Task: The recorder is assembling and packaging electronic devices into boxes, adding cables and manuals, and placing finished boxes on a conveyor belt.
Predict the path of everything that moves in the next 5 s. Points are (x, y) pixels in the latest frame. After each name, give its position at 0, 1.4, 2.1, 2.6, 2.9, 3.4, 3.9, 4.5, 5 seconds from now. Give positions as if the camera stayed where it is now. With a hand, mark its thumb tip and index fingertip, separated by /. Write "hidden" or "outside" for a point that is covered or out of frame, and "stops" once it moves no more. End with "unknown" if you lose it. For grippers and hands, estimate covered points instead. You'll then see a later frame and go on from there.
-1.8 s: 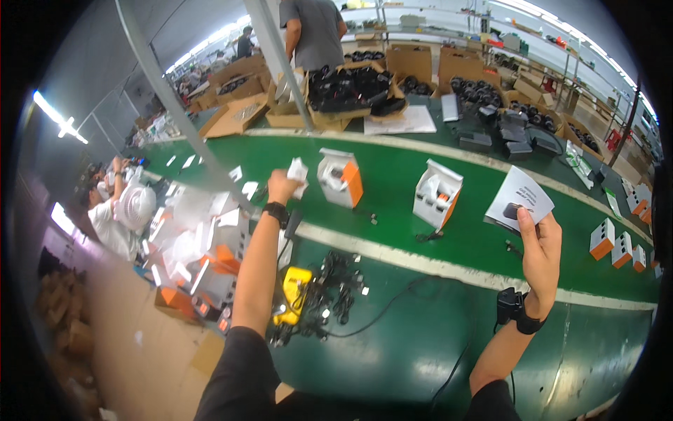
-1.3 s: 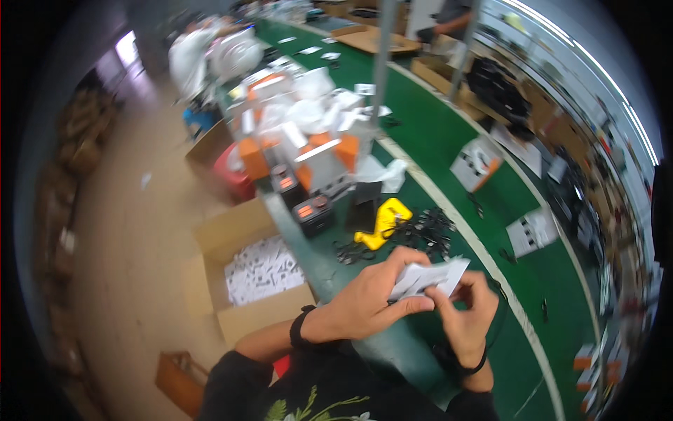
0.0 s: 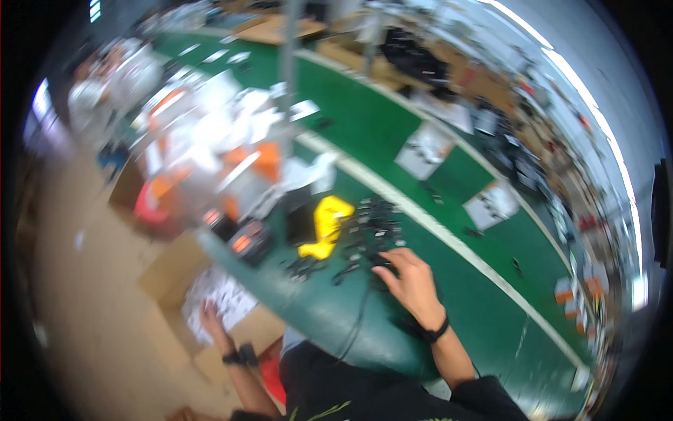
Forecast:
white and orange product box: (491, 205) (497, 266) (493, 284) (520, 289) (531, 289) (540, 291) (565, 281) (591, 274) (591, 274)
white and orange product box: (425, 152) (425, 152) (425, 152) (425, 152) (425, 152) (425, 152) (425, 152) (512, 237) (476, 290)
bundled black USB cable: (473, 233) (479, 261) (465, 275) hidden hidden hidden hidden hidden hidden
bundled black USB cable: (517, 267) (517, 267) (517, 267) (517, 267) (517, 267) (517, 267) (517, 267) (532, 299) (486, 320)
left hand: (204, 304)/(199, 301) (455, 273)/(455, 237) (450, 266)/(451, 254) (442, 291)/(463, 279) (449, 286)/(463, 278) (438, 295)/(463, 287) (439, 212)/(446, 165) (472, 248)/(478, 216) (434, 291)/(443, 266)
right hand: (386, 264)/(389, 258) (483, 276)/(485, 265) (461, 289)/(476, 276) (461, 299)/(472, 291) (461, 295)/(471, 284) (445, 299)/(453, 290) (501, 284)/(514, 279) (528, 295)/(532, 297) (470, 318)/(473, 313)

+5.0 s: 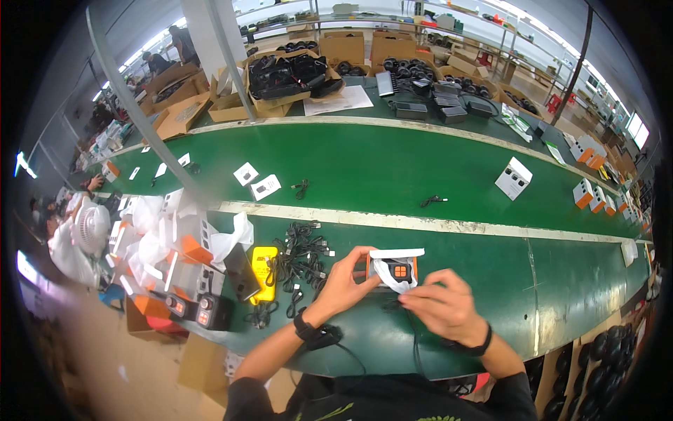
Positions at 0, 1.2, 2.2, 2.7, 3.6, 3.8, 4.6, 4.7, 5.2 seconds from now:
white and orange product box: (394, 270) (407, 264) (402, 263) (396, 271) (540, 195) (555, 201) stops
pair of white manuals: (265, 187) (265, 187) (265, 187) (265, 187) (316, 190) (330, 190) (300, 203) (210, 308) (225, 394)
bundled black USB cable: (433, 200) (433, 200) (433, 200) (433, 200) (433, 200) (492, 206) (376, 204) (367, 209) (372, 207)
bundled black USB cable: (301, 188) (301, 188) (301, 188) (301, 188) (301, 188) (301, 188) (365, 208) (351, 215) (349, 221)
left hand: (382, 281)/(380, 253) (388, 283)/(401, 267) (379, 288)/(402, 275) (377, 292)/(401, 276) (311, 195)/(282, 161) (331, 204)/(307, 169) (318, 214)/(308, 199) (249, 301)/(244, 289) (231, 391)/(229, 398)
right hand: (419, 294)/(416, 289) (414, 280)/(419, 265) (414, 282)/(412, 270) (404, 292)/(407, 272) (508, 203)/(514, 181) (498, 217)/(493, 201) (396, 204)/(394, 196) (395, 201)/(393, 193) (393, 194)/(396, 189)

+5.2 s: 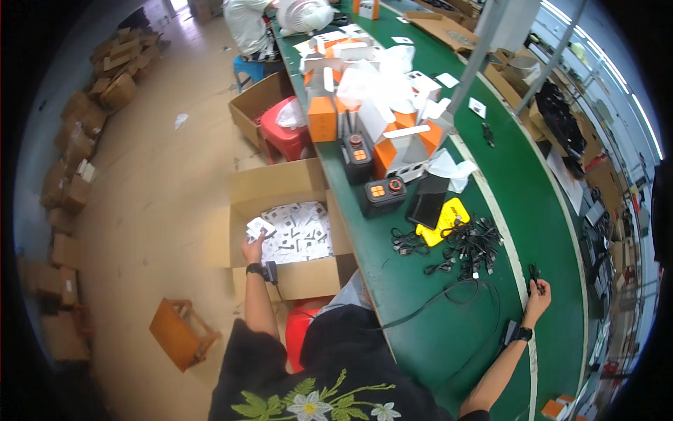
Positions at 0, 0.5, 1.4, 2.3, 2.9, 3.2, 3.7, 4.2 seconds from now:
small bunch of white manuals: (477, 107) (477, 107) (484, 119) (488, 125) (468, 115) (521, 182) (516, 197) (529, 220)
bundled black USB cable: (535, 278) (537, 281) (514, 269) (514, 269) (514, 269) (514, 269) hidden hidden
bundled black USB cable: (534, 275) (556, 282) hidden hidden hidden hidden hidden hidden
left hand: (266, 231)/(254, 231) (361, 188)/(369, 186) (487, 129)/(464, 92) (483, 132)/(478, 115) (466, 123)/(455, 106) (510, 187)/(505, 175) (504, 200)/(509, 190) (512, 220)/(513, 209)
right hand: (535, 280)/(539, 281) (526, 286)/(532, 285) (493, 291)/(511, 273) (497, 291)/(514, 273) (495, 286)/(513, 267) (501, 289)/(517, 270) (496, 284)/(512, 266) (498, 283)/(510, 267)

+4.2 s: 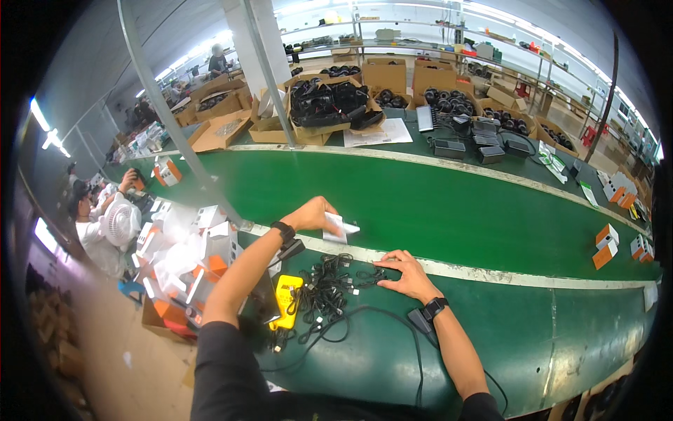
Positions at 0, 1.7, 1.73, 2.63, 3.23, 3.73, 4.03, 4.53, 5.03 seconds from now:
long black cable: (384, 312) (384, 312) (384, 312) (337, 312) (316, 317) (325, 306) (328, 313) (345, 310) (355, 318)
left hand: (341, 236)/(338, 226) (249, 381)/(254, 383) (255, 381)/(259, 383) (303, 361)/(300, 350) (281, 357)/(282, 348) (280, 355)/(272, 351) (291, 349)/(283, 346) (315, 327)/(303, 312) (340, 327)/(340, 314)
right hand: (383, 286)/(378, 265) (382, 275)/(377, 264) (381, 275)/(375, 265) (370, 274)/(366, 268) (347, 322)/(335, 314) (371, 308)/(363, 303) (366, 317)/(358, 309) (377, 321)/(366, 314) (365, 329)/(368, 319)

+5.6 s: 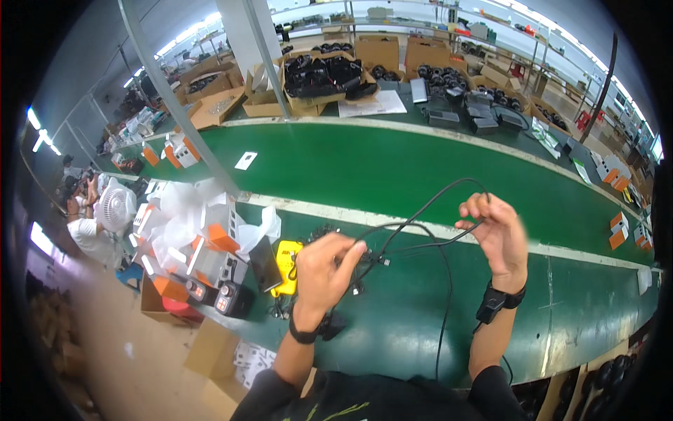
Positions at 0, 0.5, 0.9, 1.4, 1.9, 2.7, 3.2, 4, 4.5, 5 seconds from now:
long black cable: (415, 223) (430, 209) (446, 228) (415, 199) (411, 175) (442, 243) (402, 237) stops
left hand: (361, 243)/(358, 246) (380, 203)/(385, 212) (383, 234)/(383, 233) (368, 208)/(366, 218) (348, 218)/(345, 207) (436, 244)/(441, 213) (432, 301)/(471, 213) (459, 332)/(495, 249) (410, 363)/(494, 268) (365, 357)/(492, 280)
right hand: (495, 201)/(491, 224) (536, 237)/(518, 217) (541, 212)/(524, 208) (525, 204)/(534, 153) (536, 242)/(535, 206) (447, 238)/(442, 230) (449, 311)/(466, 211) (474, 265)/(516, 201) (499, 260)/(496, 239) (510, 276)/(506, 255)

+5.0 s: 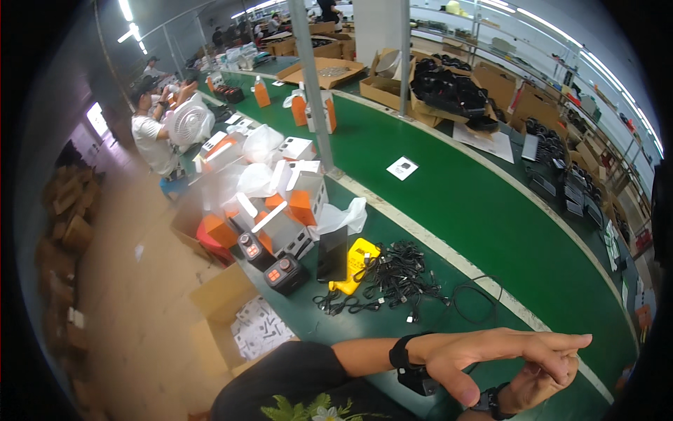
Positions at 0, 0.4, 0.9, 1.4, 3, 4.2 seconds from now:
white paper manual: (402, 167) (402, 167) (402, 167) (402, 167) (402, 167) (449, 200)
left hand: (452, 411)/(560, 375) (438, 411)/(552, 386) (447, 417)/(542, 394) (446, 416)/(541, 398) (470, 280)/(528, 233) (449, 210)/(436, 192)
right hand: (552, 368)/(557, 350) (542, 376)/(547, 371) (532, 388)/(537, 378) (528, 376)/(538, 375) (525, 359)/(536, 351) unknown

